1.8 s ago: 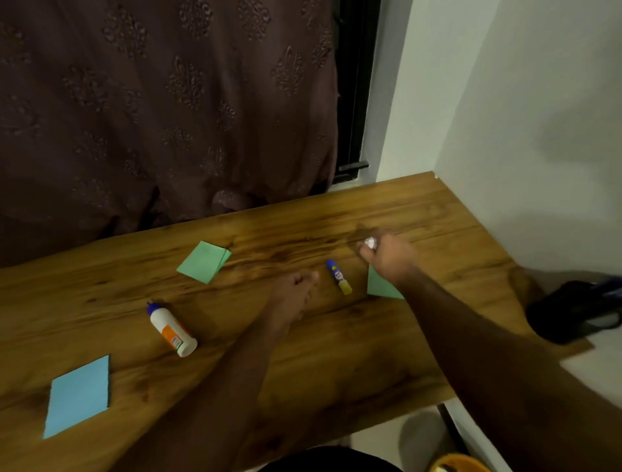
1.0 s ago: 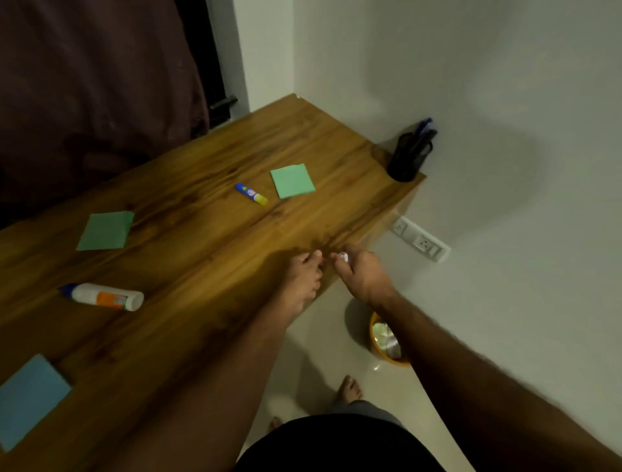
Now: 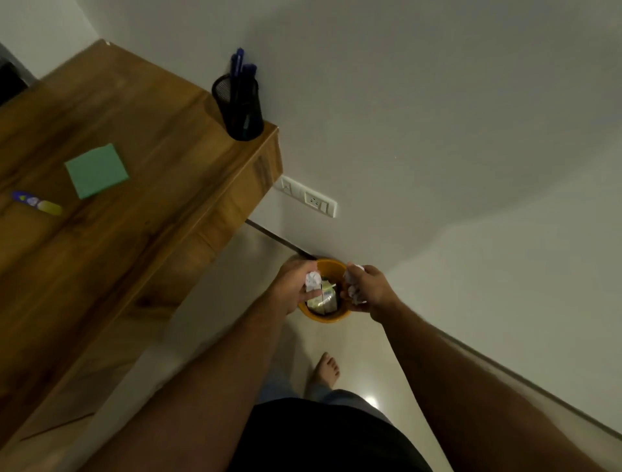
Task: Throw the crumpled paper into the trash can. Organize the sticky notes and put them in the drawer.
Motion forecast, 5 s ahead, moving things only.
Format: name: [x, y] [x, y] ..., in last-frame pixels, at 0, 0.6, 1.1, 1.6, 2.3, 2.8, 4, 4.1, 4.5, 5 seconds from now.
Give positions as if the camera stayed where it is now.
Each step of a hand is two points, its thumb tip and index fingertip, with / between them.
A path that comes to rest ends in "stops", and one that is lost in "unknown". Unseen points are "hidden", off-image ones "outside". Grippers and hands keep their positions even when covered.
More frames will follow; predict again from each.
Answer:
crumpled white paper ball: [354, 286] [342, 300] [344, 297] [347, 284] [328, 299] [328, 299] hidden hidden hidden hidden
crumpled white paper ball: [313, 281] [312, 300] [312, 298] [321, 302] [321, 302] [321, 302] hidden hidden hidden hidden
left hand: [317, 265]/[317, 264] [316, 279]/[311, 284] [314, 287]/[311, 293] [315, 284]/[313, 289] [314, 269]/[312, 275] [266, 235]/[266, 235] outside outside outside outside
right hand: [346, 265]/[347, 280] [343, 281]/[338, 289] [346, 278]/[344, 287] [338, 277]/[343, 281] [336, 269]/[336, 277] [286, 229]/[290, 240] outside outside outside outside

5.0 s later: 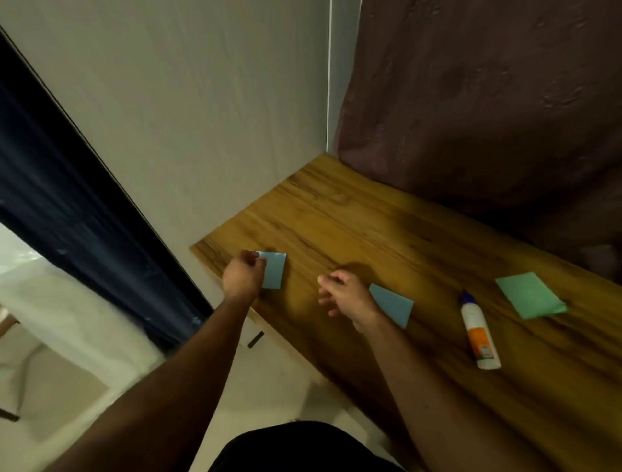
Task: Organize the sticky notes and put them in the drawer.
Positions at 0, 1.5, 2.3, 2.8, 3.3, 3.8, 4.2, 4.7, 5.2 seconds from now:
blue sticky note pad: [268, 270] [380, 289] [384, 310] [416, 290] [510, 280] [537, 296] [551, 308] [548, 316] [598, 357]
left hand: [264, 255]/[257, 256] [367, 271]/[367, 269] [369, 295]/[370, 295] [399, 273]/[401, 266] [499, 253]/[496, 246] [522, 267]/[519, 261] [535, 280]/[530, 272] [540, 298]/[530, 294] [594, 331]/[584, 316]
right hand: [321, 277]/[323, 275] [391, 285]/[400, 287] [401, 313]/[404, 314] [434, 287]/[443, 285] [528, 296]/[532, 289] [554, 308]/[543, 308] [579, 319]/[577, 320] [579, 328]/[571, 326] [621, 369]/outside

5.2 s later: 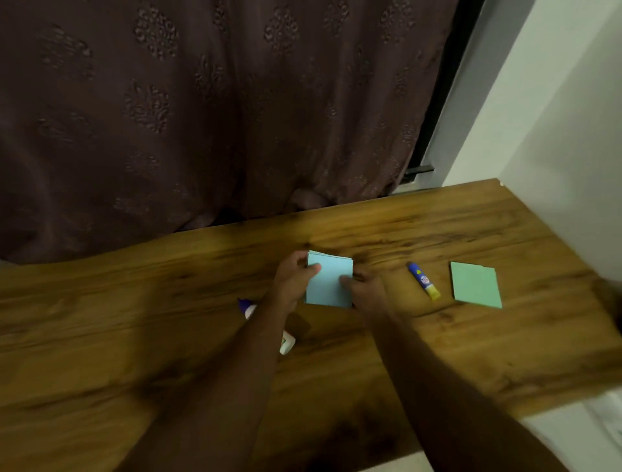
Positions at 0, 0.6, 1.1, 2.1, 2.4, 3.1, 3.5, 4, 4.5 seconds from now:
blue sticky note pad: [329, 280] [419, 297] [484, 276] [475, 284] [484, 279] [494, 279] [464, 267] [356, 326] [241, 458]
green sticky note pad: [475, 284] [475, 284] [475, 284] [484, 305] [489, 293] [503, 261] hidden hidden hidden
left hand: [319, 264]/[311, 255] [406, 289]/[401, 282] [470, 267]/[462, 261] [465, 278]/[452, 274] [472, 274]/[459, 259] [481, 276]/[470, 258] [454, 264]/[438, 252] [342, 327]/[336, 324] outside/[206, 468]
right hand: [343, 277]/[341, 271] [440, 294]/[445, 287] [500, 274]/[506, 270] [495, 282]/[495, 281] [503, 281]/[500, 273] [509, 282]/[507, 267] [477, 269]/[479, 262] [371, 327]/[368, 310] [248, 463]/[253, 435]

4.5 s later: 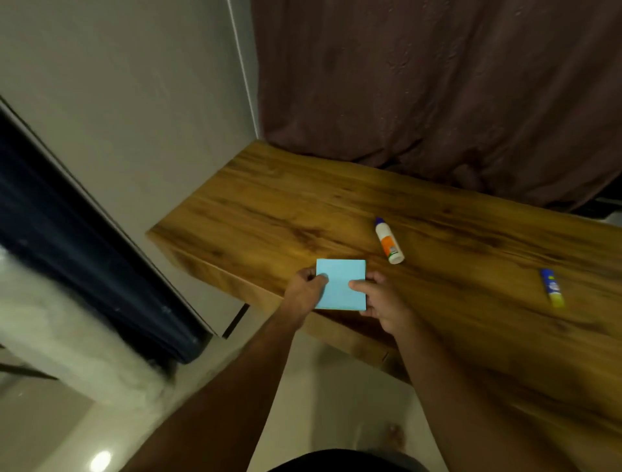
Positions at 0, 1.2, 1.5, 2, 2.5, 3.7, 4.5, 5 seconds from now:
blue sticky note pad: [341, 284] [298, 267] [307, 278] [315, 275] stops
wooden desk drawer: [272, 305] [272, 305] [272, 305] [272, 305] [272, 305] [256, 312] [237, 317] [226, 334]
left hand: [325, 274]/[322, 274] [268, 259]/[267, 264] [265, 274]/[268, 277] [286, 275]/[293, 270] [253, 291]/[259, 300] [228, 317]/[255, 329] [278, 352]/[278, 348] [260, 391]/[256, 390]
right hand: [348, 282]/[355, 277] [301, 265]/[309, 263] [310, 277]/[320, 275] [317, 270]/[331, 271] [286, 296]/[282, 307] [329, 370]/[304, 360] [285, 363]/[292, 363] [268, 407]/[279, 400]

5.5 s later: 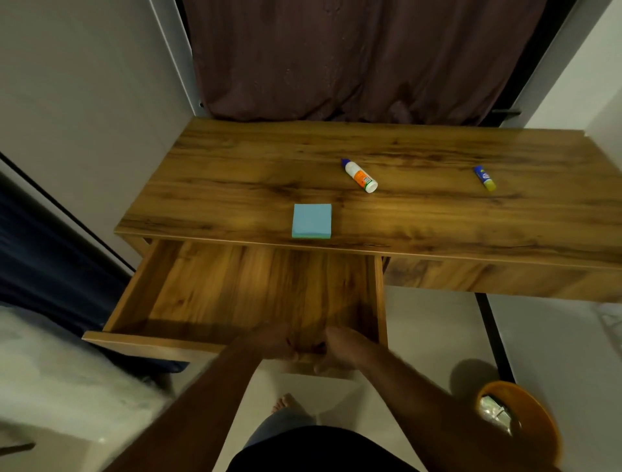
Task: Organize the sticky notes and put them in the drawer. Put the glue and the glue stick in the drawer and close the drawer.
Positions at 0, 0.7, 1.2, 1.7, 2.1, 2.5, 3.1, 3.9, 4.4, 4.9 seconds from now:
blue sticky note pad: [312, 220] [312, 220] [315, 226] [337, 269] [335, 316] [343, 333] [345, 336] stops
blue and yellow glue stick: [485, 178] [485, 178] [485, 178] [485, 178] [485, 178] [485, 178] [485, 178] [485, 178] [482, 169] [471, 176]
left hand: [297, 353]/[293, 352] [288, 209]/[291, 210] [301, 223]/[300, 222] [319, 266]/[320, 259] [321, 313]/[319, 304] [329, 332]/[327, 321] [330, 318]/[324, 309] [380, 205]/[381, 208] [449, 180]/[445, 182] [428, 164]/[424, 166]
right hand: [310, 369]/[315, 346] [331, 221]/[337, 213] [329, 225]/[336, 221] [351, 258]/[360, 253] [348, 305]/[344, 292] [347, 324]/[343, 308] [342, 317]/[344, 310] [395, 206]/[394, 207] [478, 175]/[482, 174] [476, 172]/[480, 175]

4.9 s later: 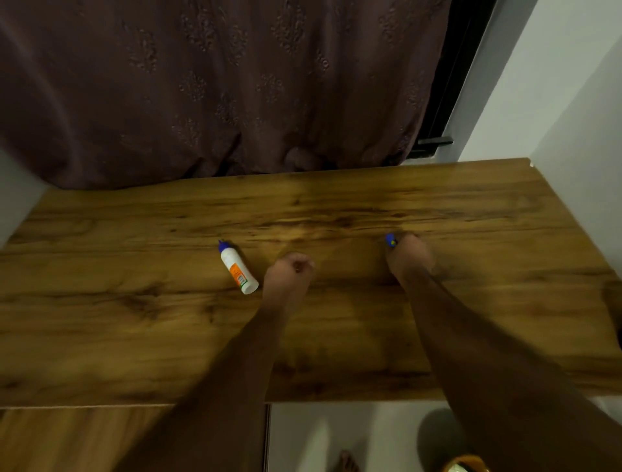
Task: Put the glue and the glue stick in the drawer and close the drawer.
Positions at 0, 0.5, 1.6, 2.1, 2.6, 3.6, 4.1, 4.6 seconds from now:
white glue bottle with blue cap: [238, 269] [240, 268] [190, 352] [164, 432] outside [203, 426] [206, 427] [209, 426]
blue and yellow glue stick: [392, 241] [301, 252] [232, 364] [200, 441] [195, 470] hidden hidden hidden
left hand: [310, 260]/[310, 259] [239, 243]/[214, 249] [188, 368]/[178, 352] [144, 466]/[145, 430] outside [189, 444]/[187, 422] [190, 448]/[191, 423] [193, 447]/[194, 420]
right hand: [389, 246]/[397, 246] [297, 256]/[302, 256] [216, 357]/[225, 355] [187, 442]/[196, 428] outside/[194, 464] [202, 443]/[220, 432] [211, 455]/[225, 446] [210, 454]/[222, 449]

